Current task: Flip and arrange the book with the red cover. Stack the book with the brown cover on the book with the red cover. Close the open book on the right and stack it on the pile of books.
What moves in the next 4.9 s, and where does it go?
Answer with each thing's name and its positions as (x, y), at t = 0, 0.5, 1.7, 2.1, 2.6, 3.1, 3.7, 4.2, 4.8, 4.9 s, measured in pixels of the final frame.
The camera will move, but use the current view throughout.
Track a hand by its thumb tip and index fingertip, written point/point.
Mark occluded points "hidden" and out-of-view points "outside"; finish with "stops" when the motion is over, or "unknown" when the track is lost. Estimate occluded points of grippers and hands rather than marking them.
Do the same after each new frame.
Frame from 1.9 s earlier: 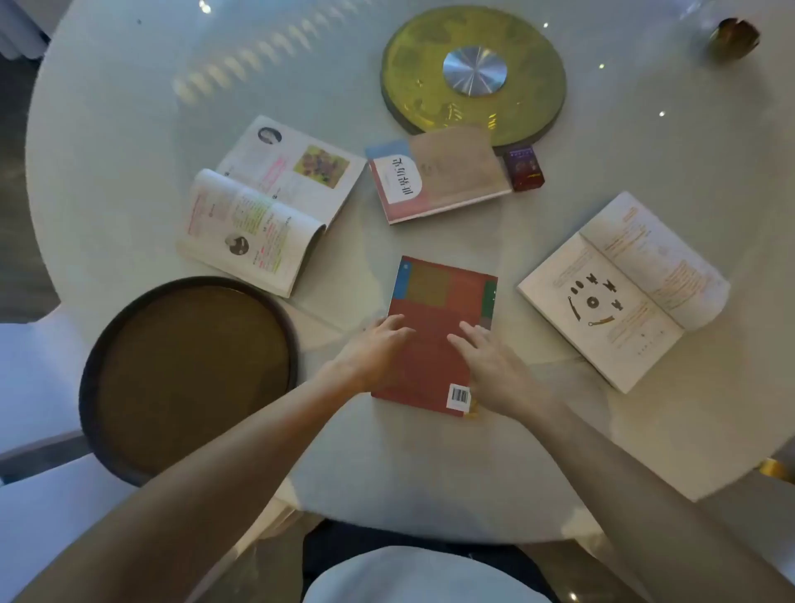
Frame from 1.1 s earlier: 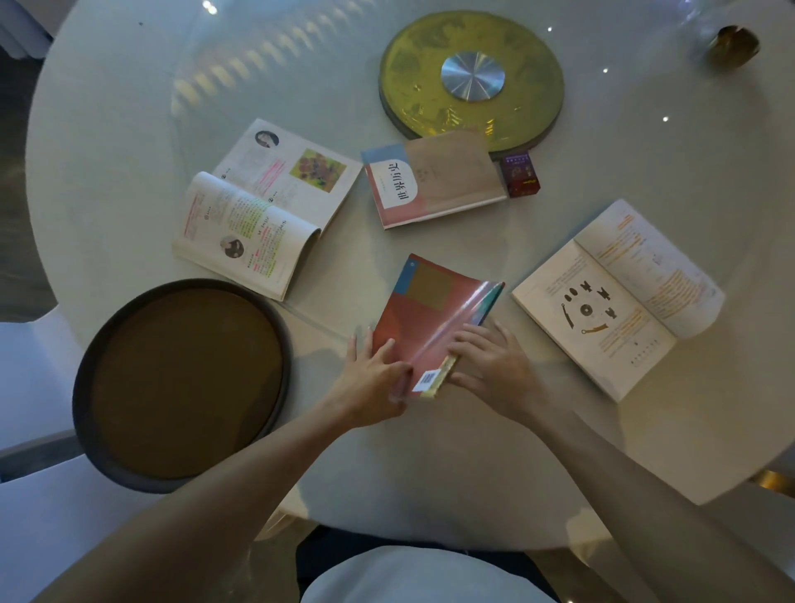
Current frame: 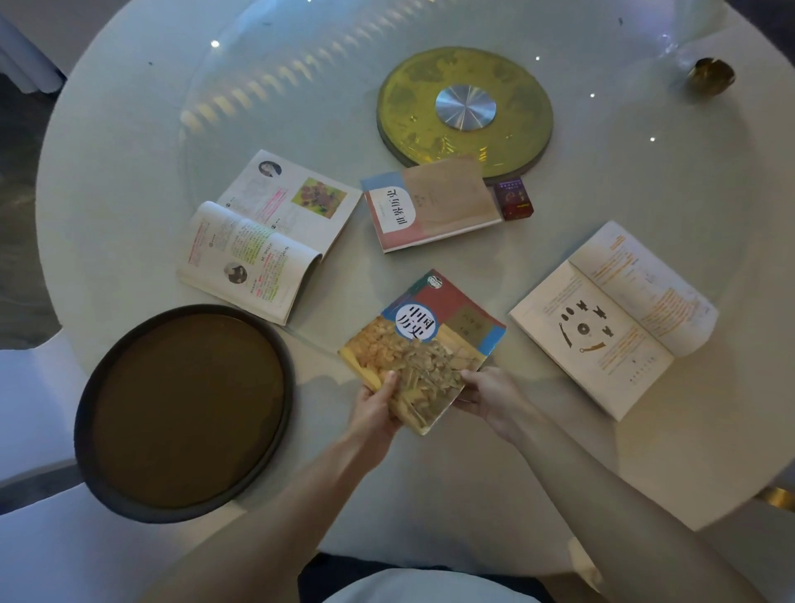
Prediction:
red Chinese history book with golden relief picture: (422, 351) (439, 350) (433, 380) (433, 380) (433, 380) (433, 380) hidden hidden hidden hidden
brown world history book: (431, 204) (431, 204) (431, 191) (423, 187) (431, 201) (441, 301) (436, 339) stops
left hand: (399, 375)/(407, 375) (388, 359)/(376, 354) (401, 236)/(388, 240) (405, 211)/(400, 217) (408, 189)/(419, 185) (398, 269)/(408, 268) (390, 327)/(394, 317) (398, 332)/(394, 331) (546, 316)/(528, 295) (567, 314)/(545, 291)
right hand: (463, 376)/(453, 372) (484, 353)/(479, 352) (470, 250)/(462, 217) (443, 256)/(430, 225) (466, 208)/(465, 225) (483, 306)/(475, 310) (478, 341)/(480, 342) (479, 352)/(478, 349) (600, 353)/(612, 337) (632, 358)/(648, 345)

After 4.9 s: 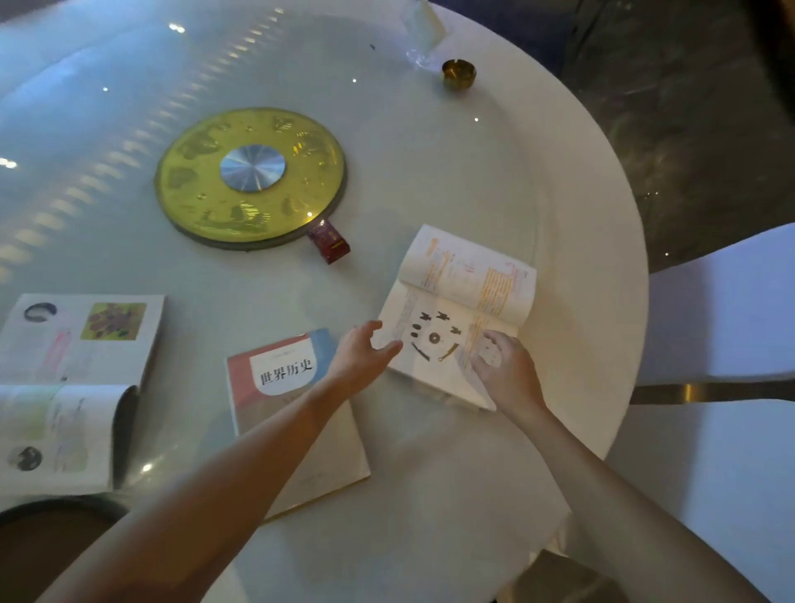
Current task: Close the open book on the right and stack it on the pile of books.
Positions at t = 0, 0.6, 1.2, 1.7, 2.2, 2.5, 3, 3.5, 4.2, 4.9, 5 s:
Chinese history book with horse chariot picture: (457, 313) (457, 315) (460, 316) (471, 310) (466, 319) (464, 318) (459, 307) (433, 288) (317, 375) (301, 425) (298, 422)
left hand: (399, 342)/(378, 324) (407, 324)/(375, 320) (397, 331)/(389, 326) (405, 287)/(414, 298) (440, 351)/(419, 296) (444, 360)/(429, 321) (439, 357)/(432, 329) (377, 328)/(386, 319) (278, 413)/(283, 392) (261, 453)/(254, 439) (260, 450)/(254, 433)
right hand: (472, 356)/(484, 335) (505, 361)/(511, 360) (529, 337)/(521, 329) (533, 317)/(521, 316) (516, 329)/(530, 312) (504, 380)/(489, 339) (500, 329)/(493, 328) (463, 279)/(504, 242) (360, 380)/(352, 375) (347, 409)/(357, 403) (346, 406)/(351, 403)

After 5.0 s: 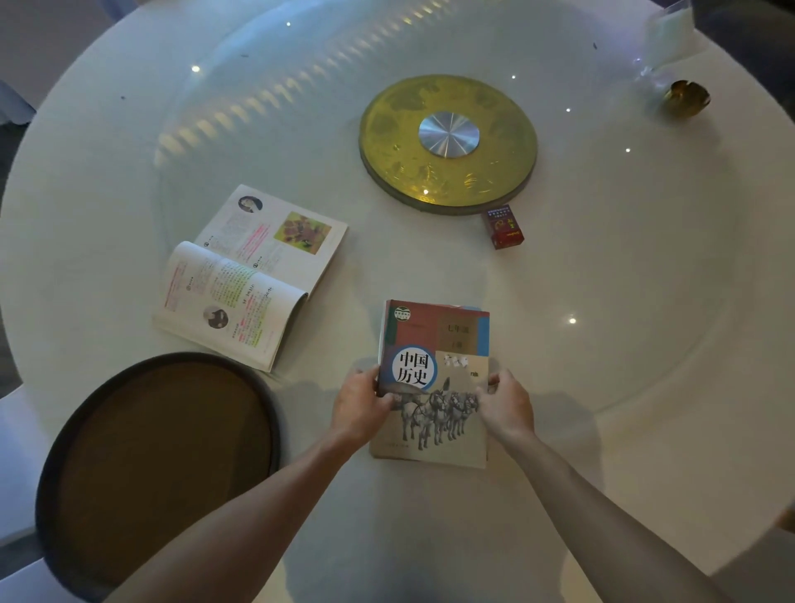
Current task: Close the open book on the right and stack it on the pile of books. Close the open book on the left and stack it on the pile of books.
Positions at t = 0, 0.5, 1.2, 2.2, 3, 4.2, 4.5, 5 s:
world history book with warship picture: (250, 276) (250, 276) (257, 272) (266, 279) (310, 307) (305, 314) (310, 296) (402, 323)
left hand: (398, 393)/(394, 376) (393, 395)/(389, 375) (277, 342)/(275, 353) (208, 306)/(184, 319) (287, 296)/(295, 320) (261, 315)/(249, 310) (277, 284)/(270, 273) (362, 314)/(354, 301)
right hand: (480, 387)/(485, 387) (478, 382)/(485, 381) (349, 337)/(348, 299) (265, 302)/(258, 278) (334, 351)/(328, 359) (332, 317)/(347, 310) (332, 291)/(333, 303) (446, 325)/(443, 328)

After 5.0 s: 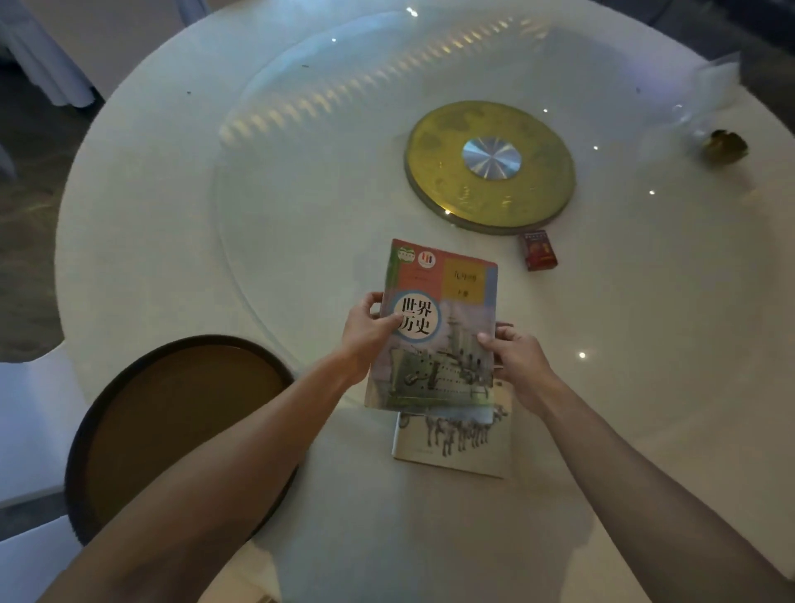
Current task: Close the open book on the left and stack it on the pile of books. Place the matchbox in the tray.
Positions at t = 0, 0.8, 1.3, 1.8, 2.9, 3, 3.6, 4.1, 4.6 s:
world history book with warship picture: (435, 331) (461, 391) (456, 391) (458, 389) (469, 344) stops
left hand: (402, 316)/(395, 302) (414, 370)/(419, 367) (404, 381)/(404, 372) (409, 418)/(404, 419) (420, 380)/(416, 381) (420, 379)/(415, 388) (482, 298)/(475, 288) (526, 238)/(511, 222) (521, 236)/(515, 238)
right hand: (480, 336)/(476, 339) (508, 398)/(510, 407) (498, 397)/(502, 410) (495, 457)/(498, 466) (506, 407)/(508, 421) (505, 406)/(510, 421) (538, 317)/(552, 317) (529, 268)/(556, 264) (531, 272)/(541, 255)

